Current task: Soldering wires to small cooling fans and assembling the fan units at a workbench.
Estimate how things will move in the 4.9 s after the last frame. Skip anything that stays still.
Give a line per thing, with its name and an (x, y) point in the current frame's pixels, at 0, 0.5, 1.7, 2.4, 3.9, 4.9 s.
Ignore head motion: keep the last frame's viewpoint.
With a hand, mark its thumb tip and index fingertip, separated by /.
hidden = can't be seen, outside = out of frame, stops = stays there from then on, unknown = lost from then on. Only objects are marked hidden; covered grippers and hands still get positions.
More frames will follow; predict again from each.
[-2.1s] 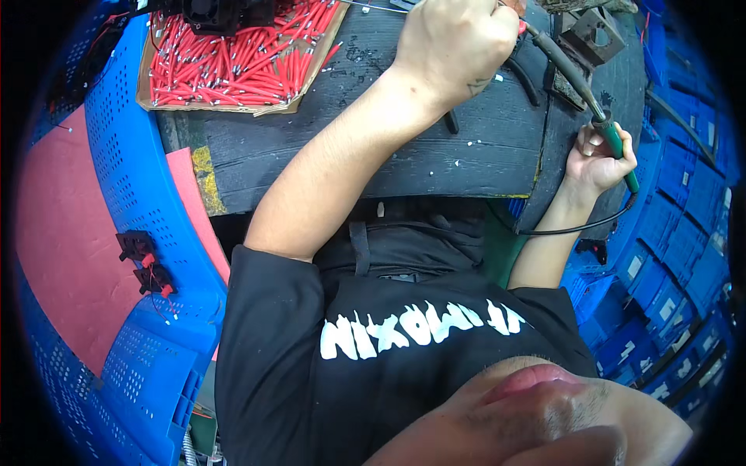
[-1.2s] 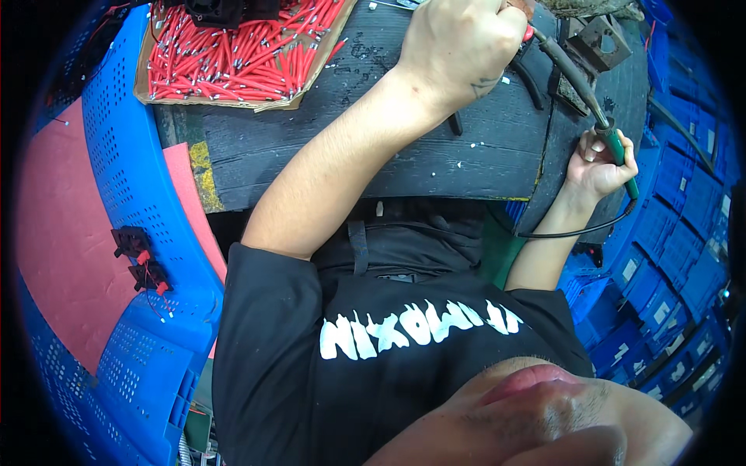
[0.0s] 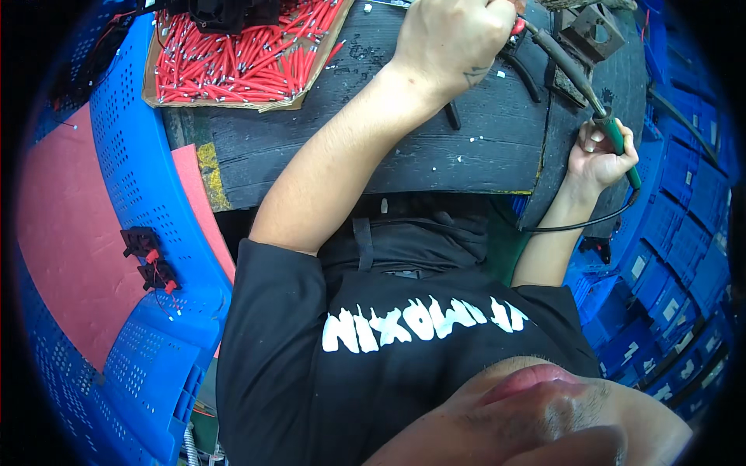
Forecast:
green-handled soldering iron: (598, 111) (600, 112) (589, 94) (590, 87) (591, 86) (602, 96)
black dual-fan unit: (514, 35) (514, 35) (483, 37) hidden outside outside
black dual-fan unit: (140, 242) (140, 242) (140, 242) (140, 242) (140, 242) (98, 174)
short red wire: (518, 26) hidden outside hidden hidden hidden
left hand: (506, 10)/outside outside (424, 83)/(441, 0) unknown
right hand: (630, 141)/(613, 123) (625, 138)/(612, 117) (614, 124)/(600, 100) (615, 115)/(601, 92) (616, 115)/(603, 93) (622, 121)/(608, 102)

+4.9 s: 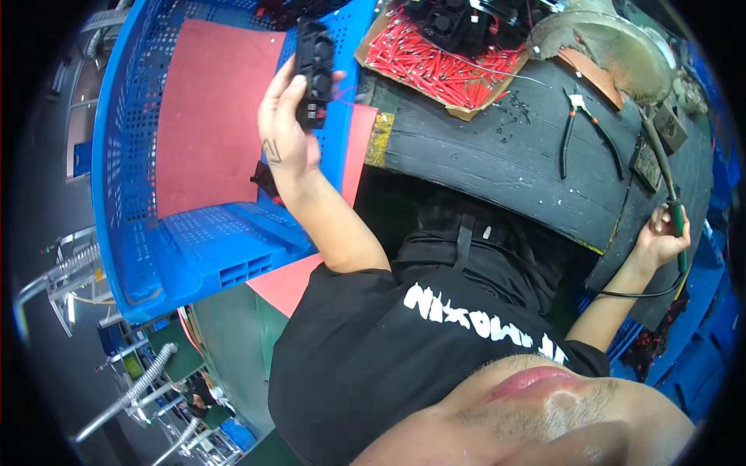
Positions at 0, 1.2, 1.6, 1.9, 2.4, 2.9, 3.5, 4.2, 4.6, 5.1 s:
green-handled soldering iron: (673, 196) (670, 201) (677, 198) (675, 194) (673, 194) (674, 198) (669, 197) (667, 199) (682, 232) (675, 183)
black dual-fan unit: (314, 73) (495, 135) (485, 154) (504, 121) (523, 172) (525, 175) (545, 161) (556, 148) (544, 156) (549, 168)
left hand: (300, 77)/(309, 50) (497, 176)/(478, 109) (486, 183)/(496, 126) (501, 186)/(509, 160) (545, 145)/(539, 132) (515, 188)/(537, 157) (535, 177)/(565, 135) (550, 171)/(568, 124) (543, 183)/(552, 132) (542, 187)/(558, 143)
right hand: (685, 220)/(676, 200) (683, 227)/(677, 204) (686, 223)/(676, 203) (686, 221)/(677, 201) (685, 223)/(678, 201) (685, 226)/(677, 202) (682, 225)/(676, 200) (682, 229)/(677, 205) (693, 263)/(689, 237) (676, 207)/(683, 198)

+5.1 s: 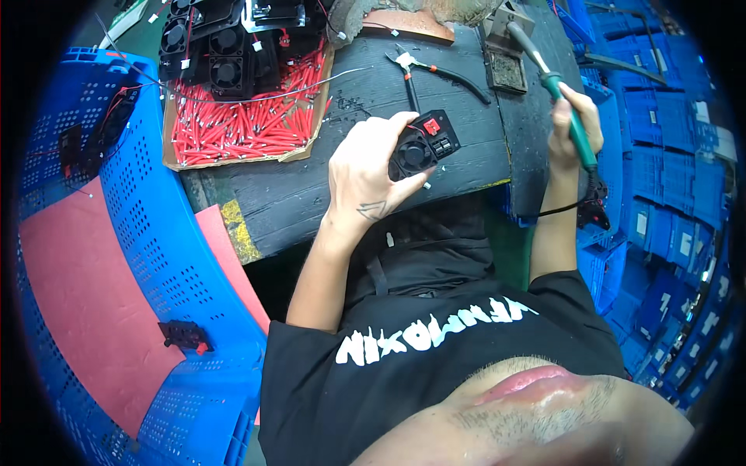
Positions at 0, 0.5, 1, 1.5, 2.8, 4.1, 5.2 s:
green-handled soldering iron: (548, 76) (523, 63) (525, 81) stops
black dual-fan unit: (420, 146) (418, 147) (377, 167) (379, 169) (379, 170) (382, 169) (451, 58)
black-handled wire cutters: (429, 75) (429, 75) (429, 75) (439, 121) (454, 125) (405, 174) (439, 108)
left hand: (422, 167)/(416, 117) (423, 168)/(410, 115) (371, 191)/(365, 145) (390, 181)/(368, 139) (393, 187)/(363, 159) (392, 180)/(373, 147) (454, 78)/(473, 31)
right hand: (561, 98)/(563, 85) (534, 95)/(531, 61) (441, 109)/(455, 68) (453, 145)/(457, 82) (515, 127)/(495, 91) (445, 183)/(433, 158) (432, 119)/(446, 84)

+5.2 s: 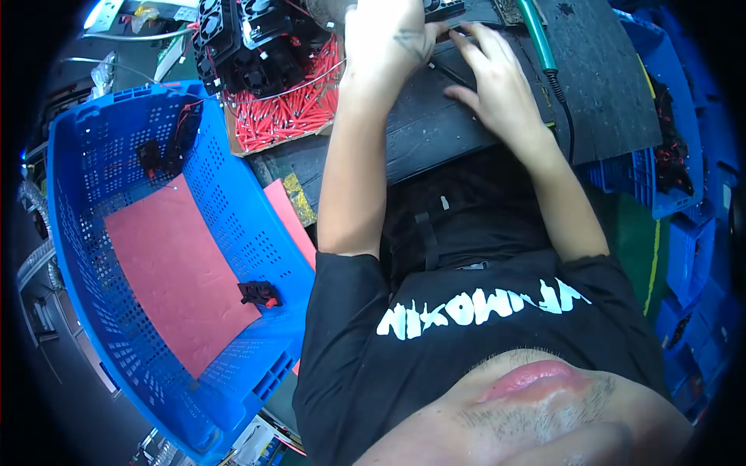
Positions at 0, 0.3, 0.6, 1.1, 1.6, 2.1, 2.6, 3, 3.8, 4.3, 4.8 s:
green-handled soldering iron: (530, 17) (530, 17) (530, 17) (570, 7) (634, 35) (605, 48) (577, 38) (568, 33) stops
black dual-fan unit: (436, 8) (438, 8) (442, 12) (417, 19) stops
length of silver solder wire: (221, 98) (221, 98) (221, 98) (241, 94) (302, 70) (339, 39) (344, 40) (343, 42) (344, 44) stops
left hand: (450, 26)/outside (439, 25)/outside (442, 29)/outside (353, 73)/(349, 56) (407, 47)/(403, 34) (439, 38)/(435, 26) (443, 37)/(439, 32) (444, 39)/(437, 27) stops
right hand: (457, 72)/(454, 35) (512, 134)/(499, 110) (575, 45)/(554, 15) (610, 54)/(589, 22) unknown

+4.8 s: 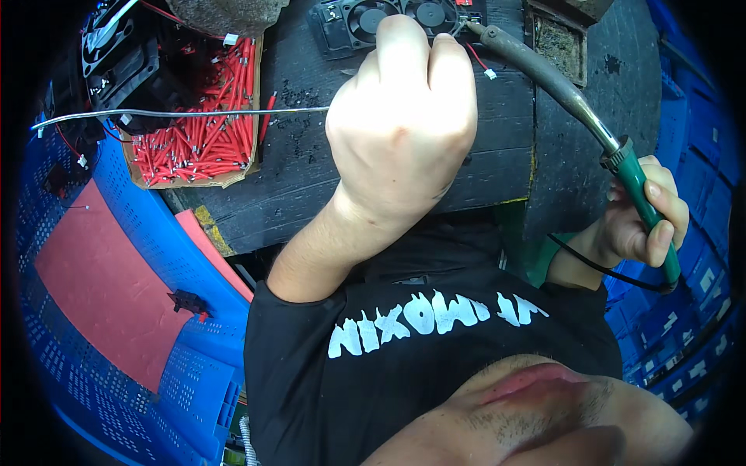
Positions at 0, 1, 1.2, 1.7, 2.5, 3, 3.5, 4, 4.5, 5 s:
green-handled soldering iron: (613, 149) (627, 158) (622, 155) (618, 151) (617, 151) (617, 116) (607, 83) (606, 84) (604, 91) (595, 107)
length of silver solder wire: (251, 112) (255, 94) (255, 90) (257, 84) (259, 81) (182, 206) (128, 186) stops
short red wire: hidden hidden hidden hidden hidden hidden hidden (203, 123) (204, 152) (427, 62)
left hand: (435, 67)/(433, 44) (434, 86)/(437, 60) (429, 81)/(432, 56) (425, 65)/(441, 49) (426, 66)/(442, 47) (308, 180)/(294, 170) (203, 124)/(186, 117) (199, 137)/(188, 131) (202, 150)/(191, 144) (428, 34)/(427, 16)
right hand: (667, 236)/(651, 178) (674, 246)/(658, 190) (673, 240)/(655, 184) (670, 237)/(652, 181) (672, 238)/(652, 181) (658, 172)/(641, 136) (645, 133)/(626, 99) (644, 131)/(626, 100) (645, 138)/(628, 105) (647, 162)/(626, 126)

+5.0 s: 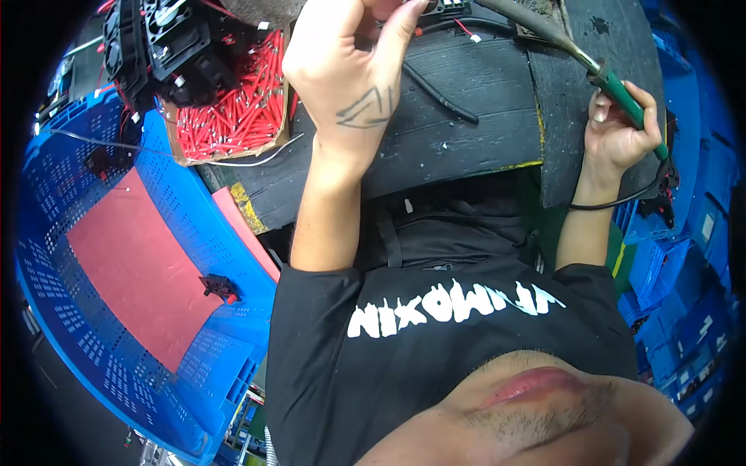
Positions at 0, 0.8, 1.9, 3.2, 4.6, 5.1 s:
green-handled soldering iron: (594, 70) (598, 94) (595, 93) (590, 99) (587, 67) (584, 58)
short red wire: (415, 28) outside outside outside outside outside
left hand: (412, 8)/outside (435, 1)/outside outside (442, 1)/outside (435, 6)/outside outside
right hand: (656, 116)/(627, 82) (670, 169)/(637, 113) (665, 164)/(635, 111) (658, 170)/(629, 120) (645, 115)/(619, 77) (639, 110)/(612, 71)

